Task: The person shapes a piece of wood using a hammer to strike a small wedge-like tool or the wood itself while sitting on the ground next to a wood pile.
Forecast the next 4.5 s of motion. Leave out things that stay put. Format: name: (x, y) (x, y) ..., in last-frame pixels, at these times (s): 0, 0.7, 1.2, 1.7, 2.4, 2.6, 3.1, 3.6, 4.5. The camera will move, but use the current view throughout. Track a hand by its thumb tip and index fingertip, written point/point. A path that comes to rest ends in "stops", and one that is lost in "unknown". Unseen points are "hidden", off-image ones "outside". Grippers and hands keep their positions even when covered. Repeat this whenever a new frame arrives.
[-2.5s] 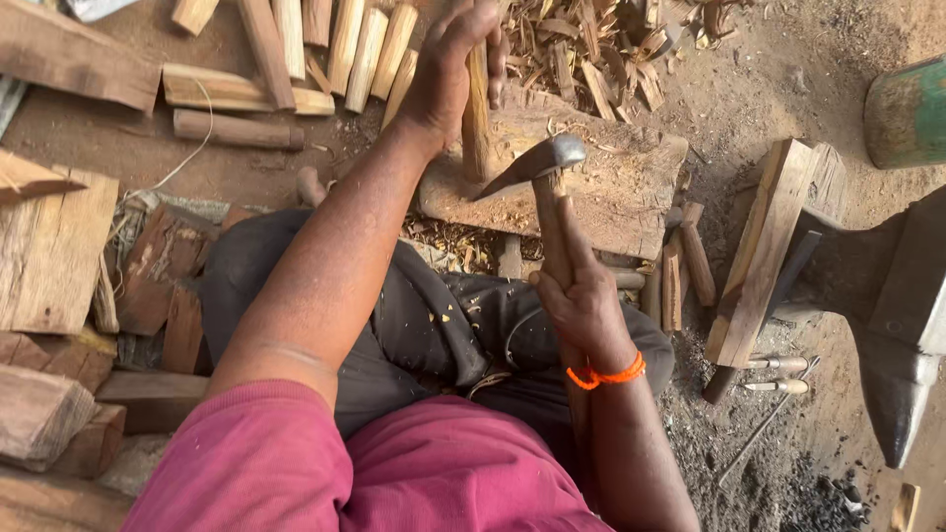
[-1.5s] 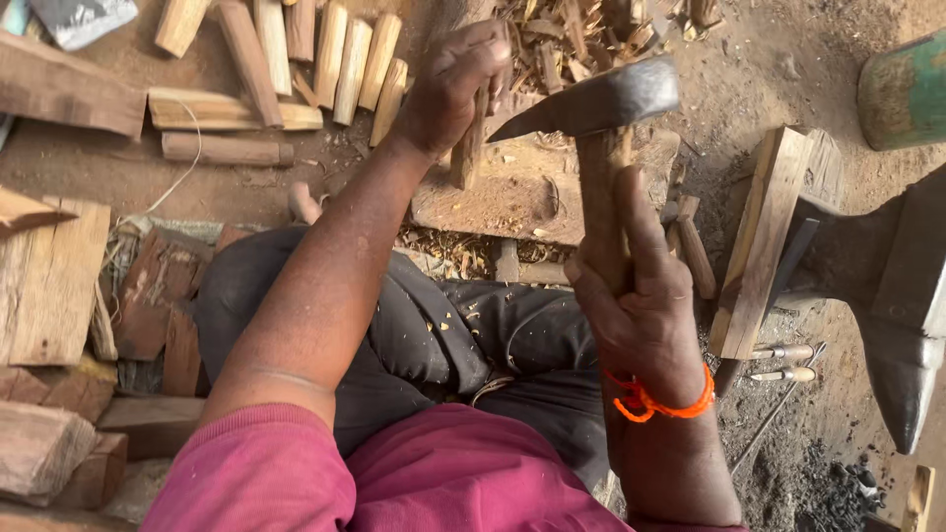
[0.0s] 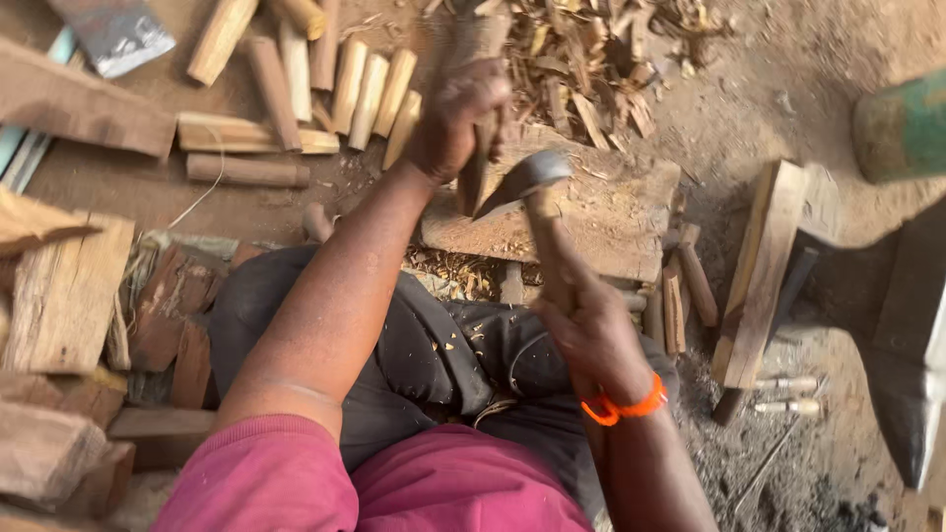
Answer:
adze with steel head and wooden handle: (545, 222) (711, 177) (705, 171) (631, 174) (552, 205) (630, 194) (617, 213) (620, 203) (601, 196)
short brown wooden stick: (479, 155) (483, 149) (482, 154) (480, 147) (484, 150) (476, 149) (470, 141) (471, 139) (477, 131)
left hand: (503, 85)/(504, 112) (507, 91)/(499, 119) (511, 98)/(499, 124) (512, 84)/(507, 113) (507, 71)/(497, 102) (502, 71)/(491, 100) (492, 64)/(495, 83) (494, 58)/(483, 83) (487, 48)/(485, 77)
right hand: (549, 290)/(572, 204) (631, 282)/(740, 181) (624, 274)/(719, 176) (590, 277)/(641, 183) (549, 285)/(571, 196) (591, 281)/(651, 194) (581, 292)/(632, 208) (585, 287)/(628, 203) (563, 289)/(603, 204)

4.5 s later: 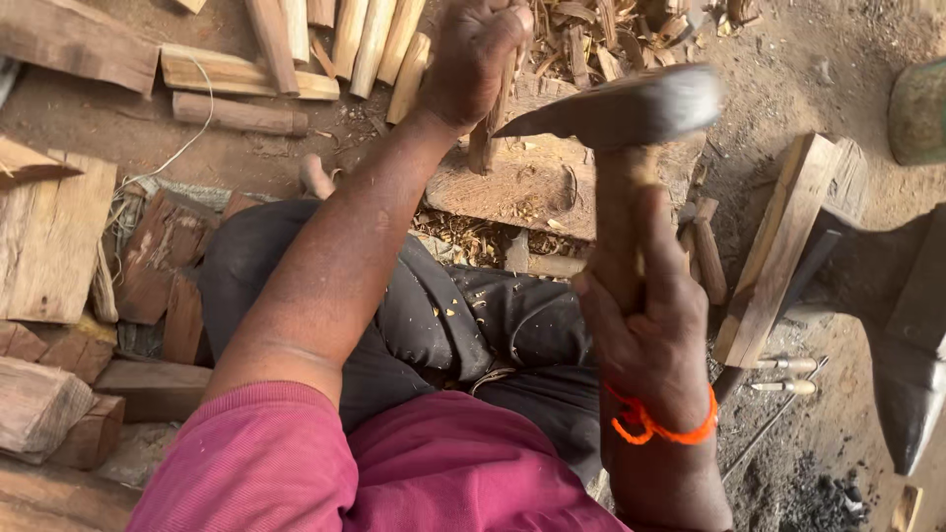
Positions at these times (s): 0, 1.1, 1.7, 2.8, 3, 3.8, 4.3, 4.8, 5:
adze with steel head and wooden handle: (624, 185) (560, 193) (552, 216) (644, 161) (639, 174) (602, 168) (574, 179) (570, 185) (677, 179)
short brown wooden stick: (492, 106) (487, 100) (484, 113) (503, 133) (501, 139) (492, 131) stops
left hand: (509, 16)/(504, 47) (509, 24)/(500, 37) (508, 13)/(507, 47) (534, 67)/(526, 93) (540, 75)/(529, 96) (533, 70)/(527, 92) (532, 72)/(521, 92) (526, 63)/(518, 82) (530, 60)/(516, 82)
right hand: (576, 280)/(627, 193) (553, 274)/(580, 186) (540, 283)/(572, 201) (606, 261)/(679, 155) (602, 271)/(671, 170) (584, 259)/(642, 156) (564, 265)/(600, 165) (563, 270)/(595, 173) (610, 279)/(695, 190)

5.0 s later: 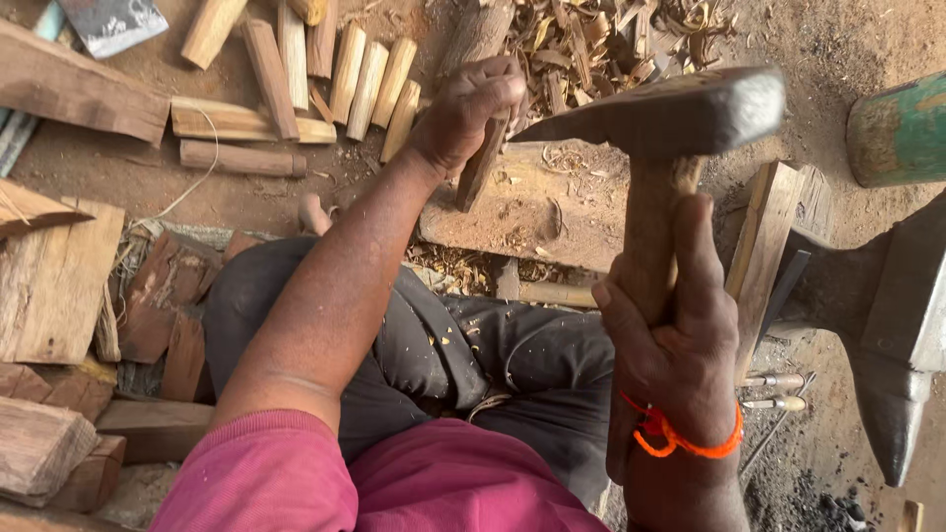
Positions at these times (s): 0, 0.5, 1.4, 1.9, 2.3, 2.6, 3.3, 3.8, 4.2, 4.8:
adze with steel head and wooden handle: (659, 199) (693, 202) (593, 203) (630, 164) (550, 215) (534, 217) (552, 187) (577, 212) (537, 221) (550, 232)
short brown wooden stick: (485, 152) (490, 152) (482, 142) (481, 124) (482, 140) (475, 138) (472, 132) (485, 139) (476, 133) (477, 134)
left hand: (519, 87)/(506, 108) (523, 87)/(510, 110) (502, 65)/(506, 82) (495, 60)/(499, 68) (505, 65)/(503, 80) (496, 70)/(491, 91) (489, 60)/(490, 83) (501, 62)/(501, 75) (487, 48)/(492, 64) (486, 39)/(500, 64)
right hand: (599, 295)/(676, 210) (610, 290)/(720, 210) (573, 299)/(610, 213) (588, 275)/(647, 189) (551, 277)/(583, 193) (535, 292)/(545, 201) (565, 276)/(589, 189) (567, 288)/(595, 206) (542, 283)/(558, 202) (544, 303)/(564, 225)

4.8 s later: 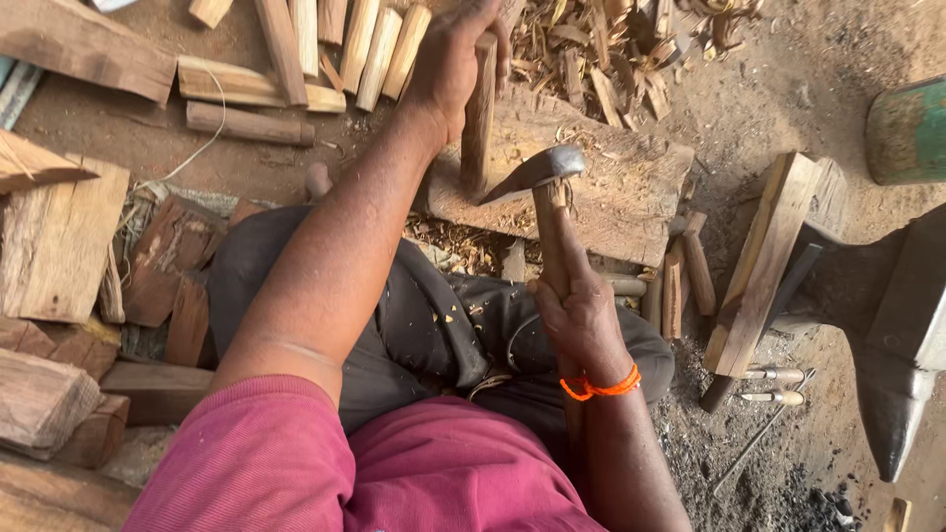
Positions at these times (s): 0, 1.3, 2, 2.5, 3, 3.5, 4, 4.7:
adze with steel head and wooden handle: (551, 219) (632, 196) (537, 205) (541, 195) (536, 207) (550, 192) (548, 199) (611, 181)
short brown wooden stick: (479, 118) (488, 139) (483, 122) (477, 119) (484, 121) (475, 127) (481, 126) (486, 117)
left hand: (489, 20)/(503, 46) (519, 57)/(509, 100) (513, 43)/(501, 83) (511, 37)/(496, 77) (521, 35)/(504, 79) (513, 49)/(498, 86) (530, 59)/(508, 93) (521, 36)/(507, 55)
right hand: (544, 290)/(565, 212) (586, 282)/(648, 198) (537, 282)/(558, 195) (536, 270)/(565, 184) (557, 275)/(593, 193) (552, 268)/(586, 179) (545, 270)/(583, 182) (583, 280)/(634, 199)

